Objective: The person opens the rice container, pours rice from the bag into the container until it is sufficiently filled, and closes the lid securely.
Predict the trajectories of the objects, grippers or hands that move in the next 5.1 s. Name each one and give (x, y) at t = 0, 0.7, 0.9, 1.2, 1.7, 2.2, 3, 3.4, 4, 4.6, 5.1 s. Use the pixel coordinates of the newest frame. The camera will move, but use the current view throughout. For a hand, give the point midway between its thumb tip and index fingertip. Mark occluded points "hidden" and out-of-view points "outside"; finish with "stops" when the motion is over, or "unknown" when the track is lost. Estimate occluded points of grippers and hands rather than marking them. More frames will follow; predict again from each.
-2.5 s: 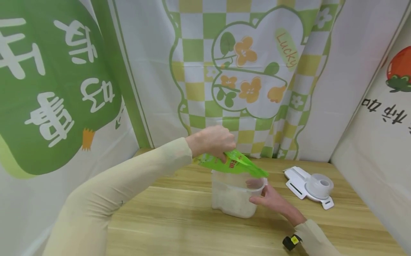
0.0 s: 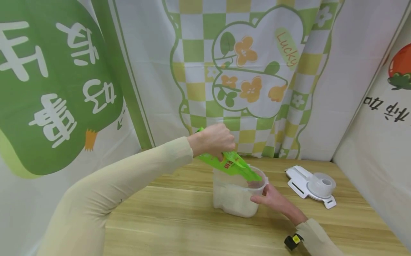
green rice bag: (228, 161) (230, 156) (231, 156) (234, 156) (232, 154) (231, 159) (224, 156) (221, 157) (207, 155) (189, 163) (184, 174)
left hand: (215, 156) (221, 145) (225, 143) (228, 143) (224, 141) (221, 152) (214, 149) (212, 146) (201, 143) (180, 149) (174, 162)

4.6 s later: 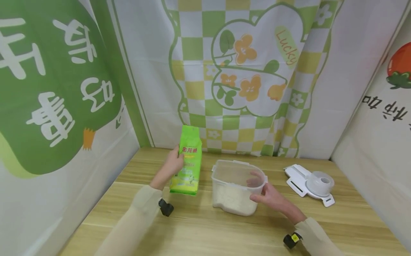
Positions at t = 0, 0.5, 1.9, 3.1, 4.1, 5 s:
green rice bag: (188, 162) (183, 173) (176, 181) stops
left hand: (179, 148) (173, 161) (164, 163) (199, 160) (213, 172) (217, 174)
right hand: (243, 183) (243, 183) (244, 183) (251, 184) (281, 168) (301, 167)

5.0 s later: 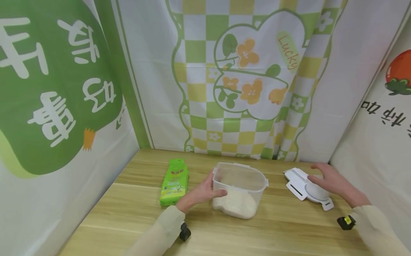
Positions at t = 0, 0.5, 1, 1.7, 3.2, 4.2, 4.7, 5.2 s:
white container lid with clear cup: (308, 188) (308, 188) (308, 188) (310, 182) (290, 163) (255, 165) (246, 170) (240, 172)
right hand: (301, 171) (301, 177) (302, 180) (307, 170) (296, 153) (270, 154) (260, 157) (255, 160)

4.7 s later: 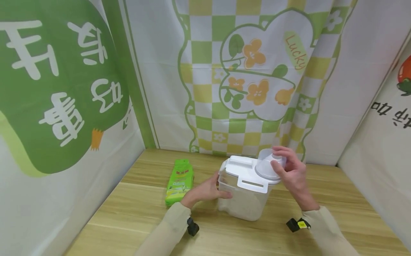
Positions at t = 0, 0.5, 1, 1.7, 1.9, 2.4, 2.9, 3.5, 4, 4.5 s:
white container lid with clear cup: (253, 171) (247, 174) (245, 176) stops
left hand: (223, 182) (224, 180) (225, 182) (226, 184) (226, 184) (225, 183) (213, 176) (214, 164) (226, 173) (229, 178)
right hand: (266, 158) (261, 161) (259, 164) (260, 166) (260, 165) (259, 166) (263, 166) (257, 176) (257, 179) (258, 180)

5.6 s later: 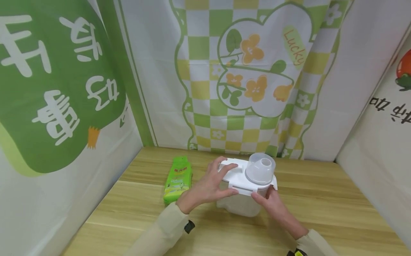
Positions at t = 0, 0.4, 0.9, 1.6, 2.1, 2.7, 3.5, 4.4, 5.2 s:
white container lid with clear cup: (247, 175) (246, 175) (246, 175) (247, 175) (247, 175) (245, 175) (243, 172) (243, 168) (242, 167)
left hand: (231, 178) (231, 178) (232, 179) (234, 182) (233, 181) (230, 181) (226, 176) (224, 168) (226, 172)
right hand: (248, 183) (247, 184) (246, 184) (245, 182) (245, 182) (256, 180) (258, 170) (252, 175) (251, 178)

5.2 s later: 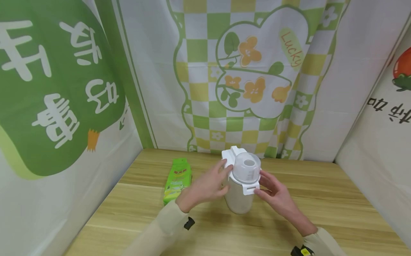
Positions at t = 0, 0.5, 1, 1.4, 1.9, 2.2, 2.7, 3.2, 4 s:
clear plastic rice container: (240, 193) (241, 195) (241, 195) (241, 196) (241, 196) (241, 196) (241, 198) (241, 200) (243, 207)
white container lid with clear cup: (241, 169) (241, 168) (241, 168) (241, 168) (241, 168) (241, 168) (241, 169) (242, 172) (246, 177)
left hand: (225, 174) (232, 179) (234, 177) (234, 177) (234, 178) (234, 178) (233, 179) (229, 182) (232, 187)
right hand: (250, 179) (249, 180) (250, 180) (250, 179) (249, 179) (249, 179) (254, 176) (260, 170) (242, 163)

